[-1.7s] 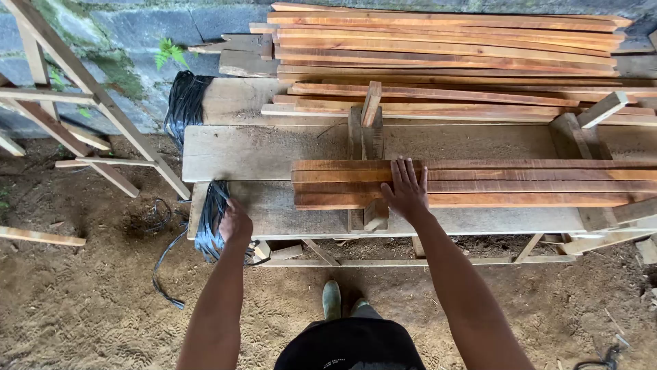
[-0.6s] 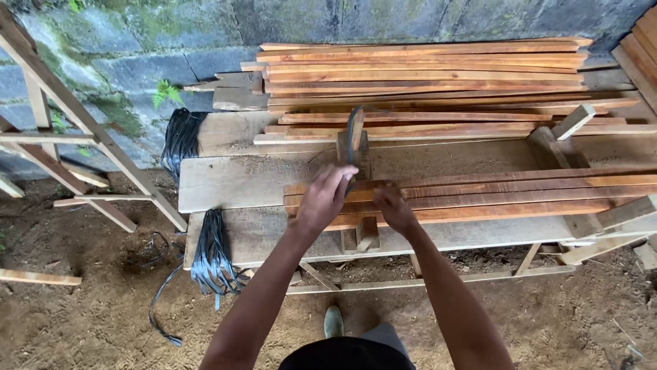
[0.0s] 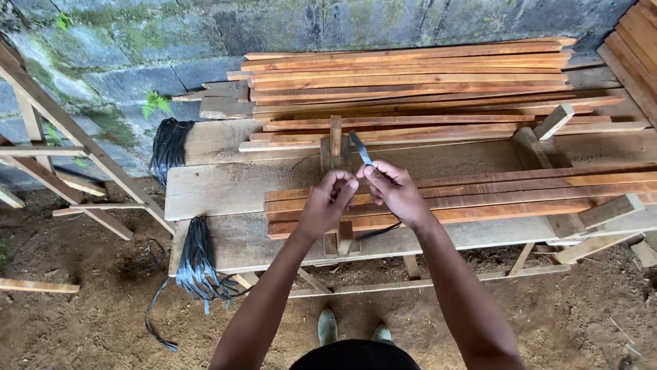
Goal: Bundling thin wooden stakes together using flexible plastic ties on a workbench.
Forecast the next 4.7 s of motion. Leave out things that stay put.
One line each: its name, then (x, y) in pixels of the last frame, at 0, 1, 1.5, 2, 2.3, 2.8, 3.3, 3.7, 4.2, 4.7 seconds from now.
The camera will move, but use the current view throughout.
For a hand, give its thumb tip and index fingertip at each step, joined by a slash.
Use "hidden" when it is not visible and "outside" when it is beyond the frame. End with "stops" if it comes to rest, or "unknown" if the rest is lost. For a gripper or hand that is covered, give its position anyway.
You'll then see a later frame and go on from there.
black plastic tie strip: (368, 170) (398, 170) (387, 157) (390, 162) (399, 158) (411, 146) (405, 166) (393, 175) (391, 174) (402, 178)
left hand: (353, 184)/(353, 181) (354, 165)/(361, 163) (388, 157)/(394, 154) (393, 166)/(398, 165) (375, 156)/(383, 157) (401, 181)/(401, 186) (387, 235)/(388, 237) (394, 233)/(376, 230) (388, 232)/(386, 233) (398, 230)/(393, 239)
right hand: (368, 168)/(363, 180) (487, 177)/(485, 178) (440, 148)/(440, 132) (401, 165)/(394, 153) (417, 158)/(412, 154) (423, 145)/(420, 144) (413, 160)/(409, 160) (401, 169)/(395, 170) (400, 170)/(398, 170) (406, 190)/(403, 191)

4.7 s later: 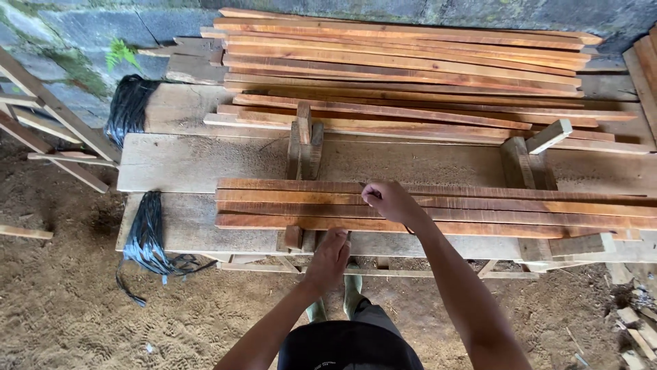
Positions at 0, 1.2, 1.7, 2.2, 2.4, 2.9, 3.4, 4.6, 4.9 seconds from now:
black plastic tie strip: (363, 187) (336, 188) (339, 182) (339, 181) (337, 183) (339, 188) (340, 193) (335, 198) (340, 192)
left hand: (349, 243)/(344, 251) (326, 157)/(343, 164) (338, 151)/(345, 149) (343, 156)/(344, 152) (344, 154)/(345, 152) (352, 158)/(349, 157) (344, 168)/(350, 175) (332, 163)/(335, 170) (330, 159)/(321, 156)
right hand: (365, 201)/(363, 200) (346, 160)/(346, 164) (351, 145)/(346, 145) (346, 145)/(343, 149) (345, 149)/(349, 140) (353, 148)/(350, 162) (348, 172)/(352, 177) (353, 181)/(347, 174) (355, 158)/(356, 160)

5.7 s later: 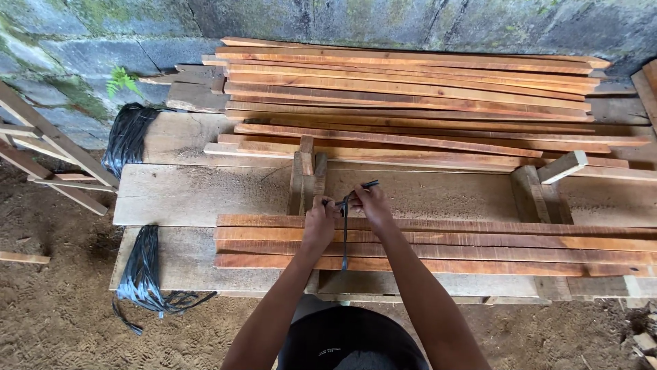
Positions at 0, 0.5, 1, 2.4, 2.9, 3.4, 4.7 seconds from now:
left hand: (330, 203)/(333, 205) (336, 202)/(340, 208) (328, 214)/(327, 212) (332, 212)/(328, 216) (333, 222)/(331, 218) (328, 211)/(323, 204) (323, 223)/(333, 225)
right hand: (356, 187)/(354, 189) (348, 198)/(346, 195) (348, 194)/(350, 199) (348, 197)/(348, 200) (345, 196)/(345, 194) (355, 193)/(353, 193) (344, 183)/(351, 191)

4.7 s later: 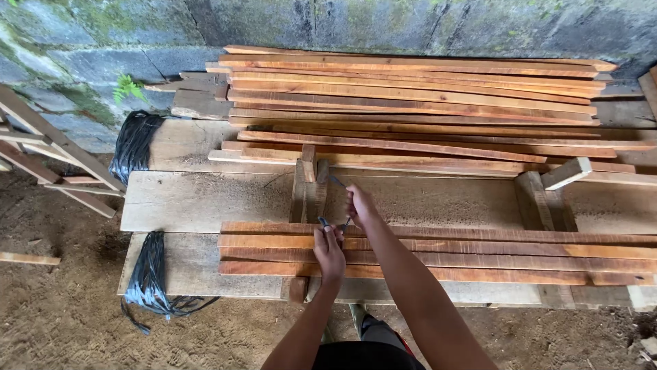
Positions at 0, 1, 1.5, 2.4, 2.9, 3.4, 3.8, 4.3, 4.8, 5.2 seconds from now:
black plastic tie strip: (344, 226) (338, 230) (338, 234) (335, 240) (336, 229) (333, 235) (333, 226) (337, 235) (334, 238) (333, 231)
left hand: (326, 228)/(336, 230) (329, 235)/(339, 244) (332, 236)/(343, 244) (331, 237)/(340, 239) stops
right hand: (347, 188)/(354, 196) (341, 189)/(342, 196) (335, 191)/(336, 201) (333, 191)/(335, 201) (341, 191)/(340, 201) (334, 189)/(334, 199) (338, 193)/(337, 204) (339, 190)/(336, 202) (336, 191)/(335, 204) (342, 190)/(338, 202)

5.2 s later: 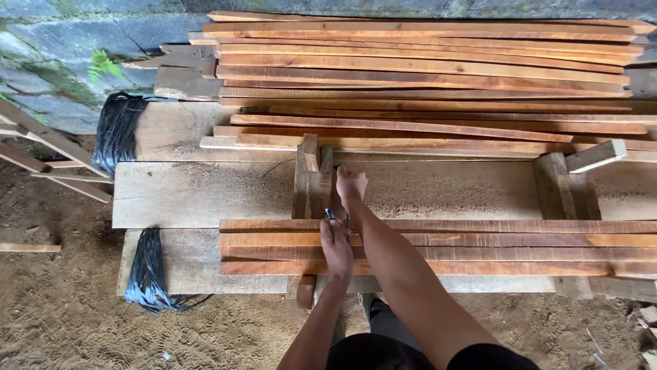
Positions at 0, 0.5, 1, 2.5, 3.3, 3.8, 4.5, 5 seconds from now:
black plastic tie strip: (337, 218) (339, 221) (336, 217) (346, 237) stops
left hand: (331, 220)/(341, 227) (332, 216)/(345, 221) (329, 214)/(339, 226) (333, 201)/(331, 211) (347, 214)/(348, 221) (348, 217)/(344, 208) (347, 218)/(344, 219) (347, 219)/(343, 218)
right hand: (345, 173)/(341, 185) (338, 174)/(339, 187) (351, 171)/(347, 182) (357, 235)/(349, 227) (362, 229)/(355, 231) (354, 202)/(351, 202) (348, 212)/(349, 205) (350, 229)/(346, 223)

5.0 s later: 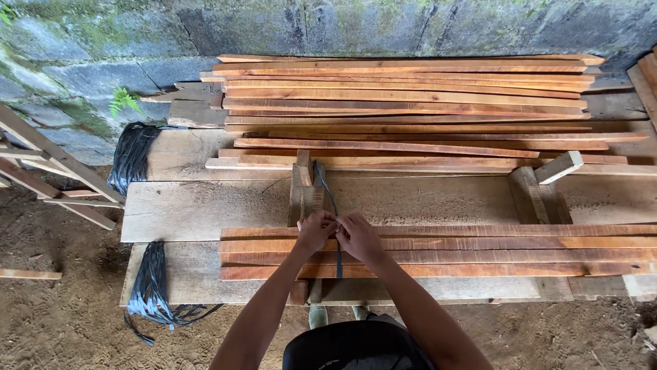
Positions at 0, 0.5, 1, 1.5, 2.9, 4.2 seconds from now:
left hand: (338, 221)/(335, 221) (334, 229)/(326, 221) (337, 225)/(322, 222) (335, 227)/(322, 225) (333, 226)/(331, 225) (333, 224)/(333, 232)
right hand: (341, 228)/(337, 222) (341, 228)/(337, 224) (339, 227)/(339, 225) (337, 224)/(341, 228) (339, 224)/(340, 221) (341, 212)/(346, 211)

